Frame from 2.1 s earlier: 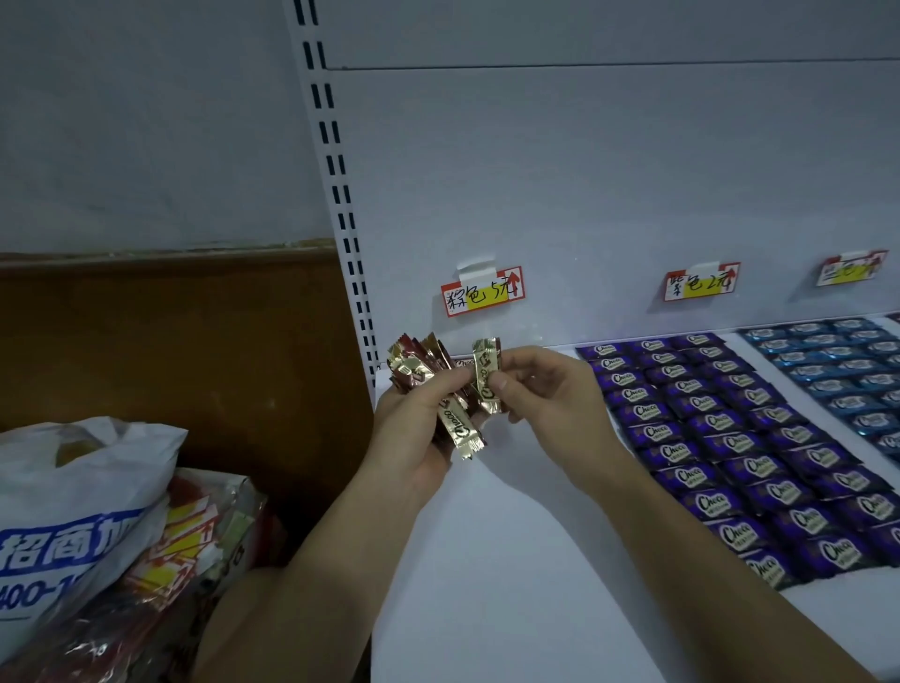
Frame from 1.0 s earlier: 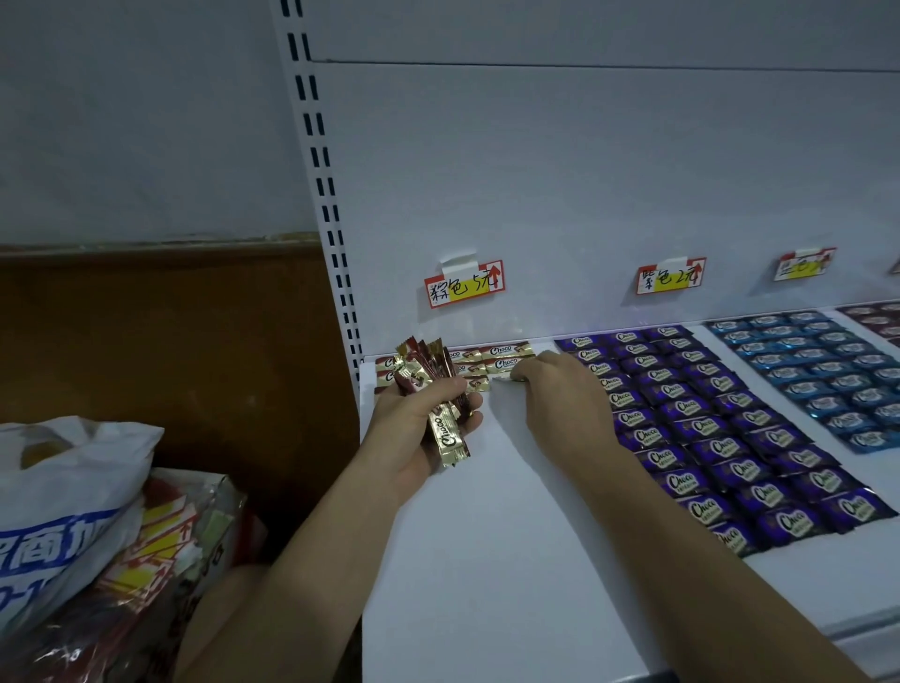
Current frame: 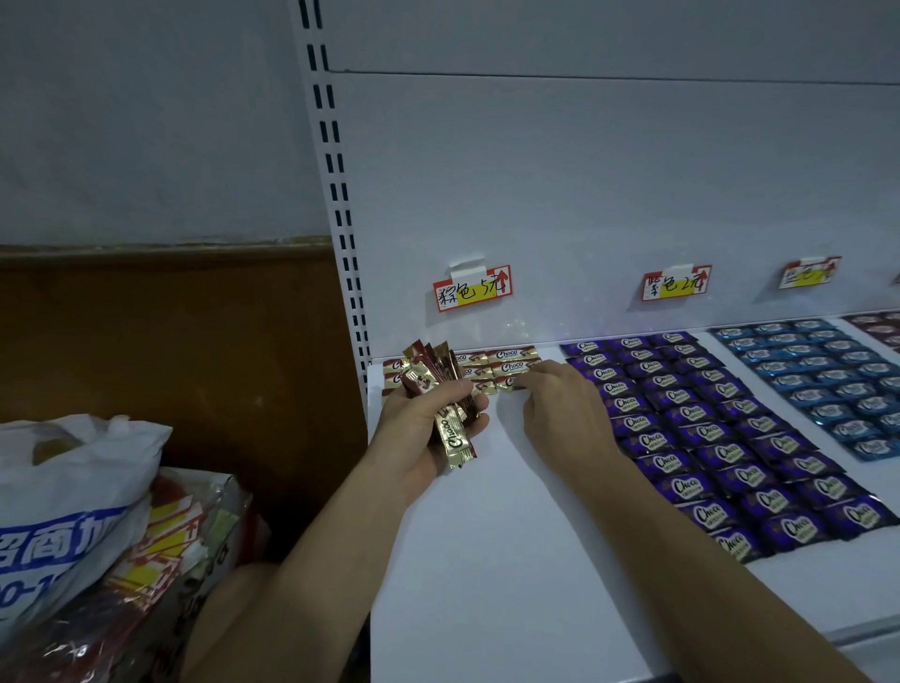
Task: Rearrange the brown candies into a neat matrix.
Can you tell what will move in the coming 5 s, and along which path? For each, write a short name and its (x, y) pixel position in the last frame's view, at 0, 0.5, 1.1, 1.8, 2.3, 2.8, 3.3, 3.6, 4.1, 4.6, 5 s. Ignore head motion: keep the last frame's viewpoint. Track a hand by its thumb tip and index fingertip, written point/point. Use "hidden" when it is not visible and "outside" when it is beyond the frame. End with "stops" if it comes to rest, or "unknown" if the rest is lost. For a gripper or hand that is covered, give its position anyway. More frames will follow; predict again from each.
bunch of brown and gold candies: (439, 396) (441, 395) (418, 391) (326, 414) (334, 410) (405, 405) (370, 393) (385, 381) (392, 394) (395, 393) (432, 380)
brown and gold Choco candy: hidden hidden (500, 361) (398, 423) (396, 417) (403, 416) (411, 415) stops
brown and gold Choco candy: hidden hidden hidden hidden hidden (450, 399) (487, 383) (482, 412) (464, 408) stops
left hand: (476, 387)/(470, 378) (476, 384)/(471, 376) (449, 376)/(451, 371) (354, 378)/(355, 378) (361, 374)/(360, 377) (448, 395)/(436, 385) (409, 389)/(400, 385) (409, 396)/(405, 389) (416, 407)/(413, 397) (417, 409)/(416, 398) (472, 386)/(468, 374)
right hand: (543, 401)/(524, 395) (547, 367)/(536, 354) (504, 367)/(504, 350) (454, 435)/(428, 432) (451, 440)/(419, 419) (462, 378)/(452, 370) (501, 378)/(482, 369) (488, 406)/(481, 405) (492, 423)/(469, 415) (490, 419)/(464, 405) (485, 379)/(477, 371)

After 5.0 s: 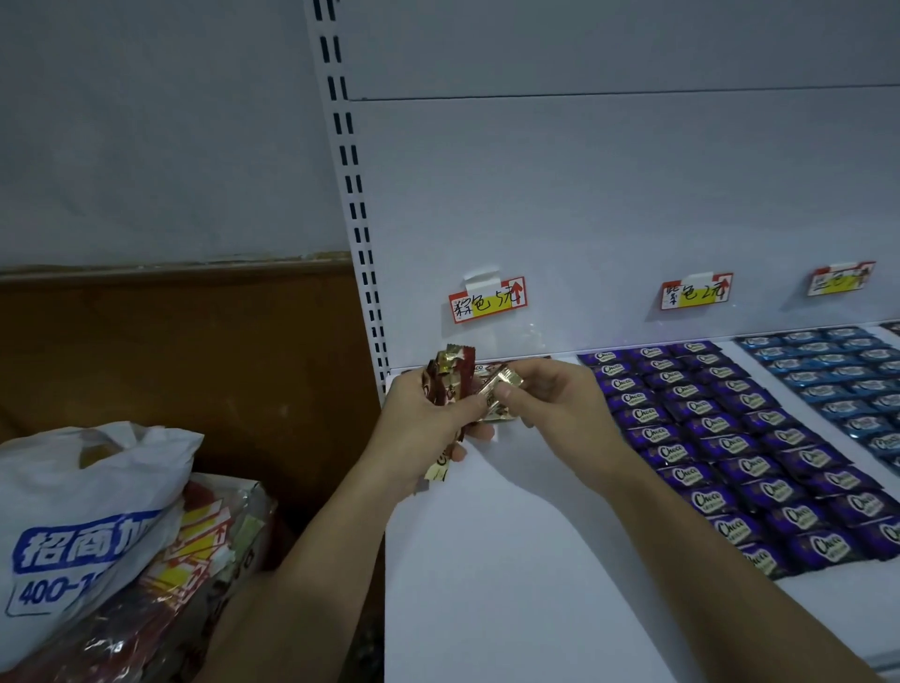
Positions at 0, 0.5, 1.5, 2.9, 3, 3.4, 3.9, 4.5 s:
bunch of brown and gold candies: (447, 390) (467, 396) (471, 398) (372, 411) (355, 416) (347, 417) (354, 416) (413, 409)
brown and gold Choco candy: (499, 390) (552, 383) (536, 409) (547, 408) stops
brown and gold Choco candy: hidden hidden hidden (449, 435) (435, 448) (426, 446) (425, 440) hidden
left hand: (486, 396)/(483, 384) (497, 405)/(493, 403) (494, 411)/(494, 406) (406, 387)/(408, 393) (385, 384)/(389, 395) (371, 385)/(377, 395) (376, 384)/(383, 394) (448, 384)/(449, 391)
right hand: (499, 389)/(491, 381) (551, 381)/(542, 373) (563, 422)/(548, 419) (461, 437)/(451, 439) (455, 455)/(444, 453) (464, 460)/(444, 451) (463, 463)/(438, 444) (452, 456)/(464, 428)

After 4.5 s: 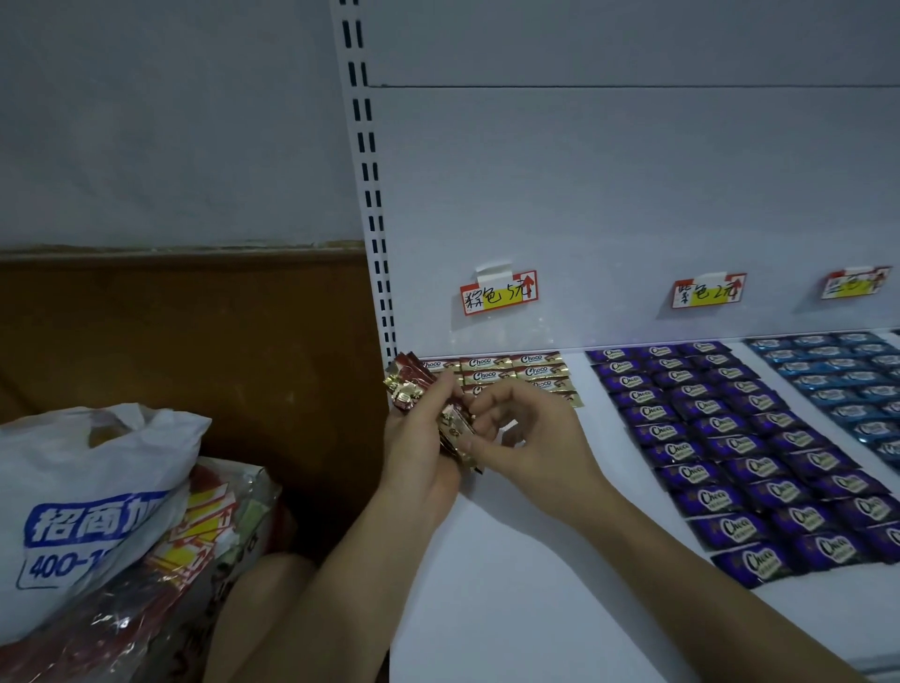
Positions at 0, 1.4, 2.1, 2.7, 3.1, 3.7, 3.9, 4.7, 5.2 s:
bunch of brown and gold candies: (422, 399) (450, 454) (448, 452) (473, 399) (525, 459) (526, 459) (526, 459) (485, 415) (426, 409)
brown and gold Choco candy: (458, 427) (491, 427) (493, 423) stops
brown and gold Choco candy: hidden hidden hidden (539, 388) (547, 417) (548, 419) (548, 419) hidden hidden
left hand: (457, 374)/(458, 382) (448, 463)/(453, 424) (455, 455)/(453, 423) (497, 402)/(497, 404) (520, 458)/(528, 414) (517, 452)/(522, 413) (518, 455)/(522, 414) (521, 426)/(514, 413) (459, 395)/(456, 404)
right hand: (460, 446)/(473, 418) (523, 445)/(507, 437) (514, 430)/(501, 410) (550, 392)/(548, 377) (570, 445)/(554, 421) (566, 443)/(558, 436) (565, 442)/(554, 433) (538, 423)/(532, 409) (547, 427)/(550, 421)

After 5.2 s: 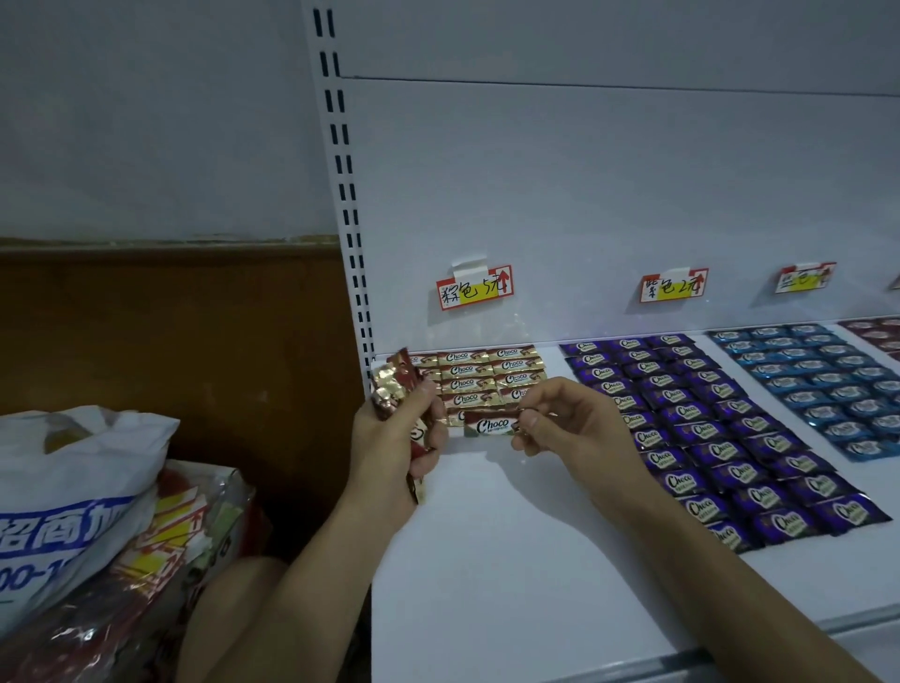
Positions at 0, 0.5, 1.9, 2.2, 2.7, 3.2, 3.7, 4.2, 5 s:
bunch of brown and gold candies: (402, 404) (336, 429) (367, 411) (370, 401) (446, 469) (446, 467) (460, 448) (457, 437) (496, 464)
brown and gold Choco candy: (494, 424) (422, 457) hidden (408, 449) stops
brown and gold Choco candy: hidden hidden (402, 419) (476, 419) (473, 437) (472, 434) hidden hidden (500, 434)
brown and gold Choco candy: hidden hidden hidden hidden hidden hidden (475, 427) (490, 419) (542, 428)
left hand: (435, 389)/(432, 398) (351, 376)/(348, 392) (377, 363)/(373, 386) (396, 399)/(398, 382) (446, 477)/(447, 419) (447, 477)/(448, 421) (447, 469)/(457, 413) (462, 449)/(462, 410) (482, 477)/(500, 429)
right hand: (522, 418)/(524, 412) (466, 474)/(442, 471) (412, 444)/(420, 414) (499, 430)/(488, 422) (502, 445)/(487, 444) (492, 445)/(478, 442) (497, 417)/(481, 406) (506, 417)/(504, 403) (564, 417)/(559, 418)

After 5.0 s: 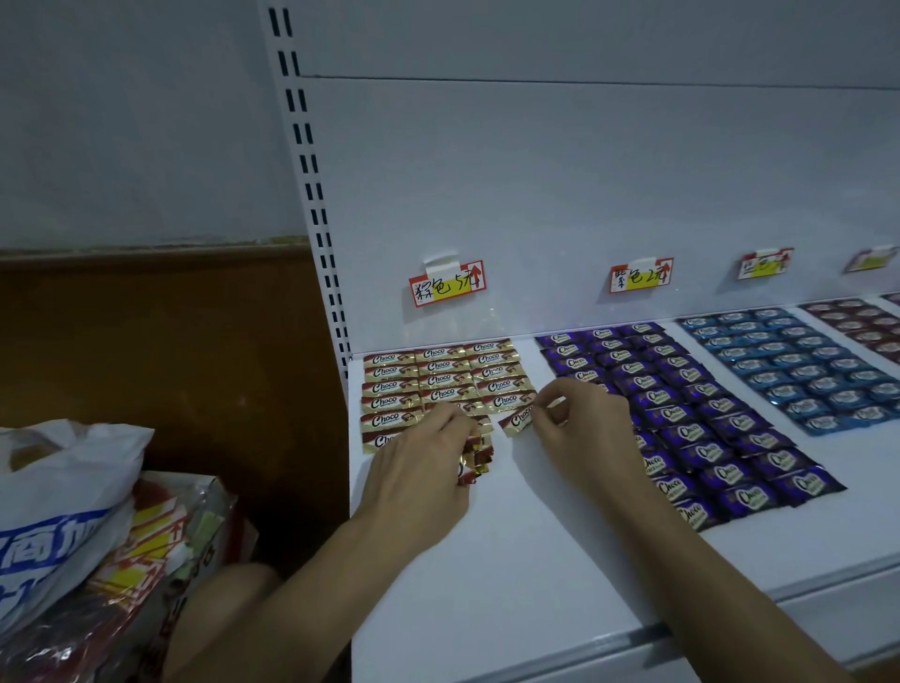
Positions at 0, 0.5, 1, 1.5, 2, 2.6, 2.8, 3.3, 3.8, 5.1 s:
bunch of brown and gold candies: (474, 455) (474, 457) (474, 457) (441, 417) (394, 433) (381, 428) (351, 418) (325, 412) (337, 408) (438, 491)
brown and gold Choco candy: hidden hidden hidden hidden (447, 410) (430, 449) (429, 463) (399, 466) (391, 462) hidden
brown and gold Choco candy: hidden hidden hidden hidden hidden hidden (387, 402) (353, 376) (364, 377) (457, 451)
left hand: (461, 469)/(478, 421) (464, 467)/(479, 421) (467, 467)/(480, 419) (459, 432)/(469, 383) (426, 417)/(434, 418) (422, 435)/(420, 437) (381, 417)/(376, 418) (353, 393)/(361, 388) (364, 395)/(375, 391) (431, 495)/(424, 454)
right hand: (539, 406)/(535, 408) (528, 424)/(514, 420) (531, 427)/(532, 382) (510, 405)/(506, 373) (461, 398)/(465, 397) (448, 428)/(438, 401) (448, 440)/(448, 431) (435, 479)/(409, 467) (429, 482)/(400, 459) (481, 452)/(472, 452)

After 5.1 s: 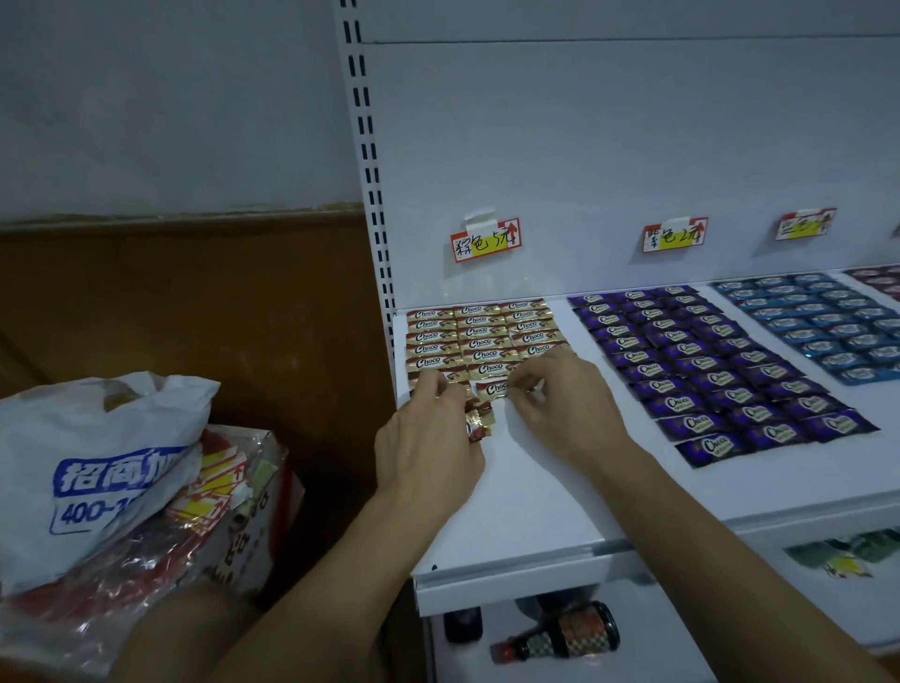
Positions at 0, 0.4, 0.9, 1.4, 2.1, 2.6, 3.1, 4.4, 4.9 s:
bunch of brown and gold candies: (477, 418) (476, 421) (472, 368) (461, 368) (518, 411) (518, 411) (464, 367) (364, 362) (372, 365)
brown and gold Choco candy: (494, 389) (492, 387) (503, 384) (515, 380) (515, 380) (515, 380) hidden hidden hidden
brown and gold Choco candy: hidden hidden (504, 361) (533, 351) (553, 376) (549, 381) hidden (550, 376) (550, 376)
brown and gold Choco candy: hidden hidden hidden hidden hidden hidden (489, 360) (439, 424) (434, 415)
left hand: (471, 421)/(465, 386) (472, 420)/(468, 384) (496, 382)/(499, 356) (478, 371)/(481, 349) (506, 415)/(512, 375) (510, 415)/(514, 374) (488, 377)/(496, 358) (376, 351)/(388, 351) (384, 353)/(394, 356)
right hand: (516, 390)/(507, 390) (514, 392)/(499, 386) (533, 349)/(518, 343) (557, 340)/(555, 328) (573, 354)/(589, 356) (572, 369)/(561, 368) (501, 375)/(498, 352) (462, 418)/(452, 421) (463, 427)/(446, 421)

